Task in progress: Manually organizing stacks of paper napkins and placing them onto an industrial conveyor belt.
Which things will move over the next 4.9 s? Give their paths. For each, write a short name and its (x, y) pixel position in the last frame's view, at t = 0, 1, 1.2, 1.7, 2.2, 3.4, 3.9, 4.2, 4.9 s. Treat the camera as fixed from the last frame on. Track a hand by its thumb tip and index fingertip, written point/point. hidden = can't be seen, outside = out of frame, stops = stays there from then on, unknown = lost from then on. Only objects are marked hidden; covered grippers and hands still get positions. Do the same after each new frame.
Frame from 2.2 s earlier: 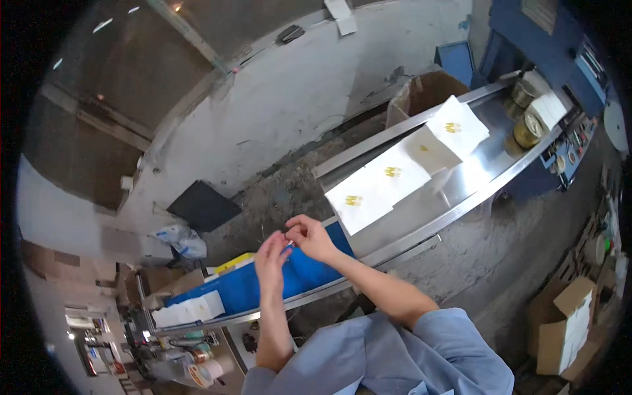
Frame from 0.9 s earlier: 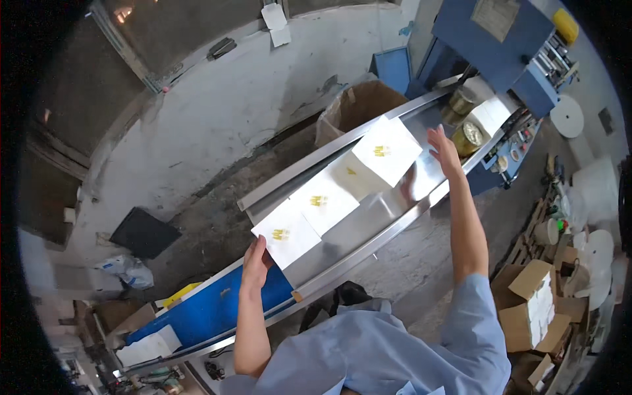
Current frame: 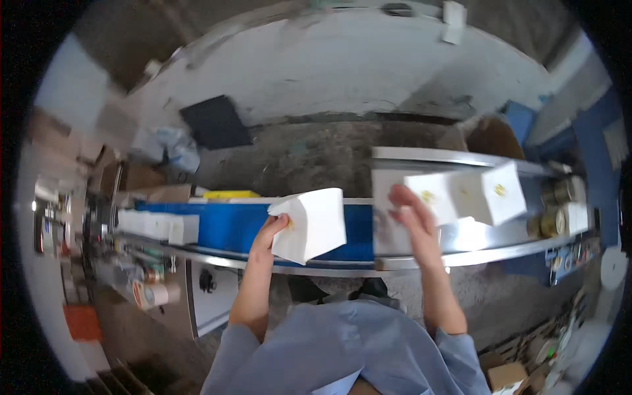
white napkin stack with yellow logo: (309, 225) (214, 233) (221, 230) (198, 228) (205, 229) stops
white napkin stack with yellow logo: (503, 193) (503, 193) (503, 193) (503, 193) (503, 193) (495, 191) (497, 193) (455, 204) (244, 232)
left hand: (291, 213)/(296, 204) (210, 224)/(216, 218) (214, 213)/(214, 211) (178, 222)/(174, 217) (198, 223)/(183, 213) (474, 193)/(472, 200) (493, 190)/(486, 188) (439, 194)/(444, 190) (240, 225)/(245, 222)
right hand: (411, 212)/(405, 191) (214, 226)/(230, 224) (226, 220)/(240, 222) (202, 237)/(201, 222) (208, 234)/(210, 217) (520, 204)/(528, 195) (517, 207)/(521, 198) (527, 232)/(519, 214) (249, 229)/(263, 224)

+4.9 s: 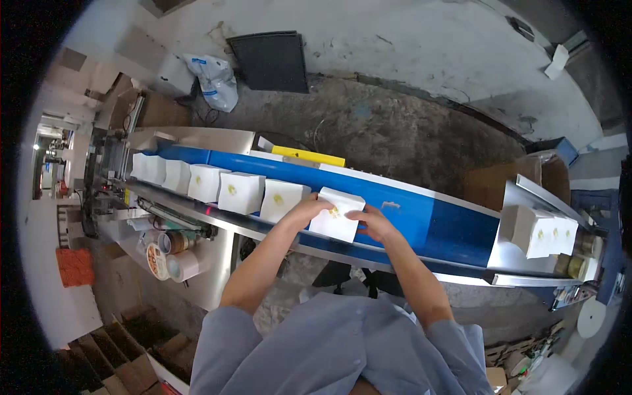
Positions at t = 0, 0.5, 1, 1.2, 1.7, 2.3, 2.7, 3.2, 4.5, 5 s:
white napkin stack with yellow logo: (533, 233) (533, 233) (533, 233) (533, 233) (533, 233) (472, 232) (392, 233) (382, 230) (388, 227) (388, 227)
white napkin stack with yellow logo: (553, 235) (553, 235) (553, 235) (553, 235) (553, 235) (553, 235) (553, 235) (553, 235) (509, 226) (445, 237)
white napkin stack with yellow logo: (567, 236) (567, 236) (567, 236) (567, 236) (552, 224) (555, 237) (555, 237) (555, 237) (530, 233) (526, 235)
left hand: (336, 206)/(336, 201) (332, 204)/(329, 196) (347, 177)/(331, 161) (439, 201)/(427, 187) (504, 213)/(498, 212) (455, 211)/(451, 208) (393, 220)/(389, 216) (379, 208)/(363, 198) (497, 212)/(492, 211) (438, 227)/(437, 225)
right hand: (352, 215)/(357, 206) (343, 217)/(348, 212) (414, 233)/(411, 213) (541, 253)/(540, 232) (574, 231)/(562, 225) (527, 239)/(526, 219) (413, 227)/(405, 217) (392, 218)/(399, 219) (550, 239)/(540, 234) (484, 231)/(462, 223)

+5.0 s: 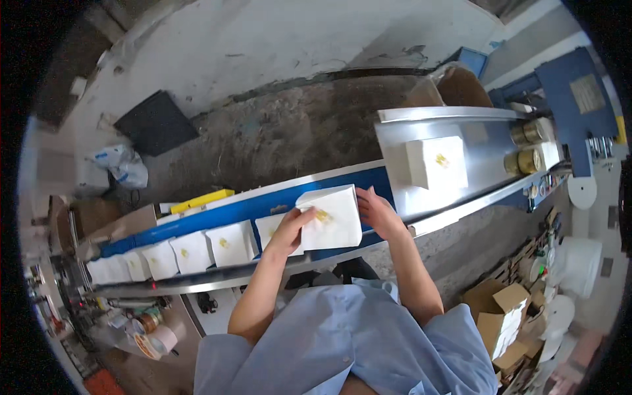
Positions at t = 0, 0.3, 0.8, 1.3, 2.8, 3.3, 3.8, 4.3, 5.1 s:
white napkin stack with yellow logo: (437, 163) (437, 163) (437, 163) (437, 163) (428, 161) (335, 171) (357, 162) (368, 212) (370, 209)
left hand: (318, 212)/(324, 208) (335, 220)/(334, 212) (327, 208)/(322, 208) (294, 214)/(284, 205) (389, 165)/(374, 166) (327, 162)/(334, 163) (362, 153)/(359, 156) (378, 199)/(372, 201) (370, 199)/(366, 199)
right hand: (371, 189)/(353, 191) (343, 217)/(343, 209) (338, 210)/(339, 207) (338, 215)/(345, 201) (450, 152)/(442, 147) (411, 173)/(407, 154) (459, 196)/(450, 182) (467, 180)/(452, 168) (456, 189)/(444, 178)

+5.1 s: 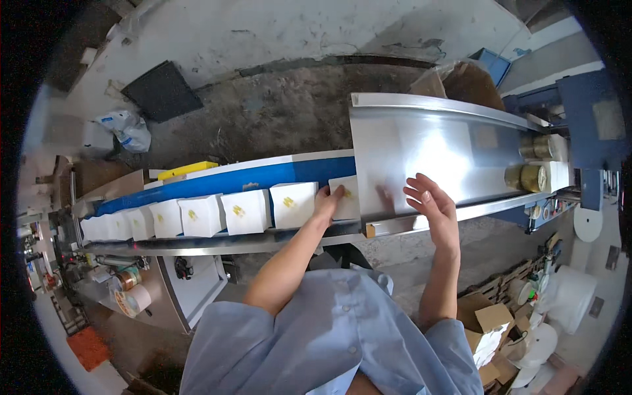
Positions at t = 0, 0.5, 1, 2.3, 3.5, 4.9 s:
white napkin stack with yellow logo: (346, 197) (351, 199) (339, 199) (316, 183) (429, 167) (297, 162)
left hand: (346, 187)/(344, 187) (351, 184)/(345, 189) (339, 184)/(338, 186) (318, 180)/(309, 178) (420, 150)/(413, 144) (283, 160)/(282, 154)
right hand: (427, 191)/(421, 176) (452, 225)/(441, 218) (453, 210)/(448, 209) (444, 224)/(441, 222) (454, 146)/(436, 144) (374, 224)/(377, 183)

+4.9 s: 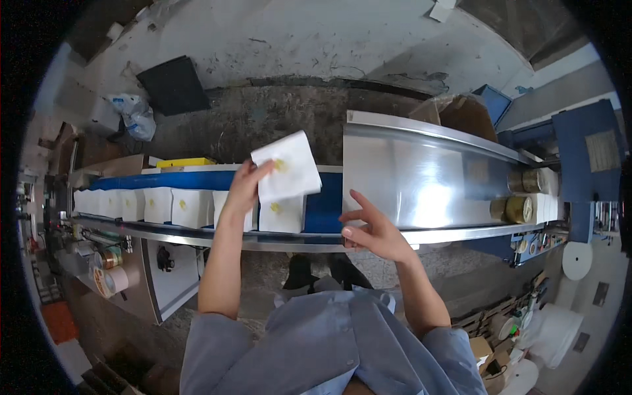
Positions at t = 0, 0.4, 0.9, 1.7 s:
white napkin stack with yellow logo: (286, 168) (329, 163) (327, 210) (319, 213)
left hand: (274, 164)/(274, 160) (334, 154)/(331, 154) (334, 201)/(328, 196) (322, 198)/(318, 191)
right hand: (349, 230)/(357, 195) (373, 247)/(379, 212) (376, 240)/(376, 205) (396, 238)/(397, 207)

